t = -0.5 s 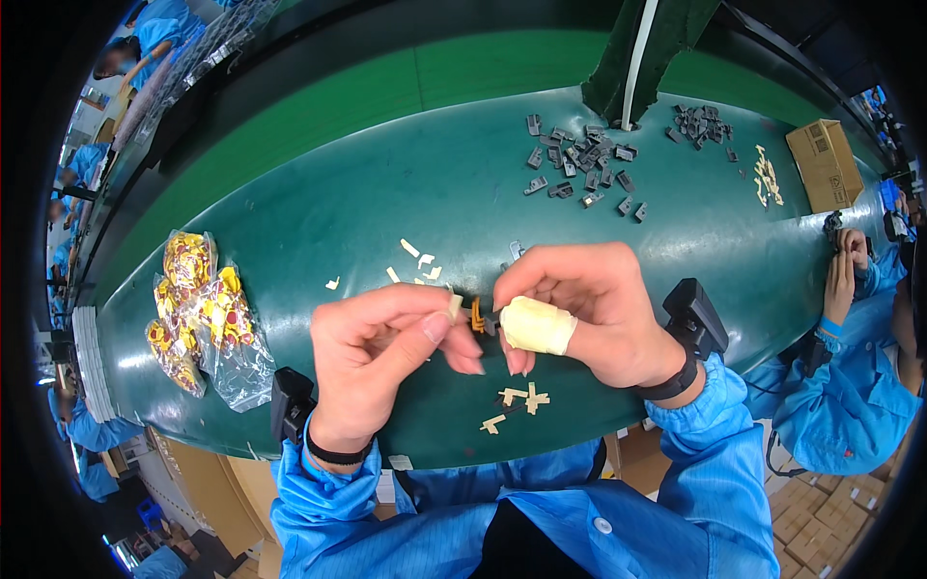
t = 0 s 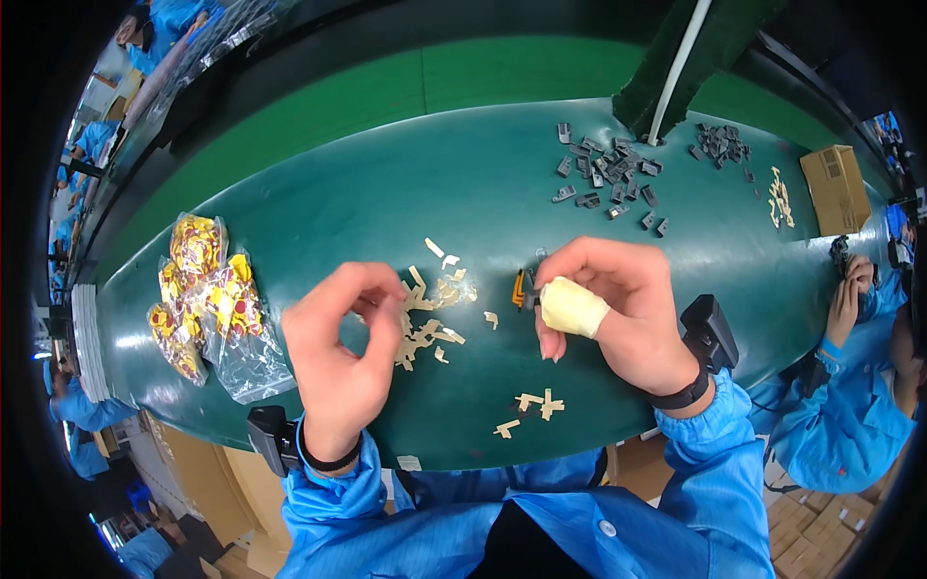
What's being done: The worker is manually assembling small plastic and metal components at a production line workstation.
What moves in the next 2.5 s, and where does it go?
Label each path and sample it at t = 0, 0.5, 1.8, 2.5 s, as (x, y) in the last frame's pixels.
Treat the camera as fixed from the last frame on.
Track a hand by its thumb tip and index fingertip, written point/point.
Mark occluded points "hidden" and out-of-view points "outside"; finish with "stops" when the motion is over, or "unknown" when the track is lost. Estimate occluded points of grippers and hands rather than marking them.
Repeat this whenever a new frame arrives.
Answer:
dark gray plastic part with orange flex strip: (527, 291) (504, 347) (501, 356) (507, 354)
left hand: (390, 306)/(399, 296) (477, 371)/(491, 371) (488, 369)/(480, 369) (482, 387)/(489, 364)
right hand: (552, 303)/(539, 298) (527, 344)/(513, 337) (521, 349)/(497, 341) (535, 349)/(504, 345)

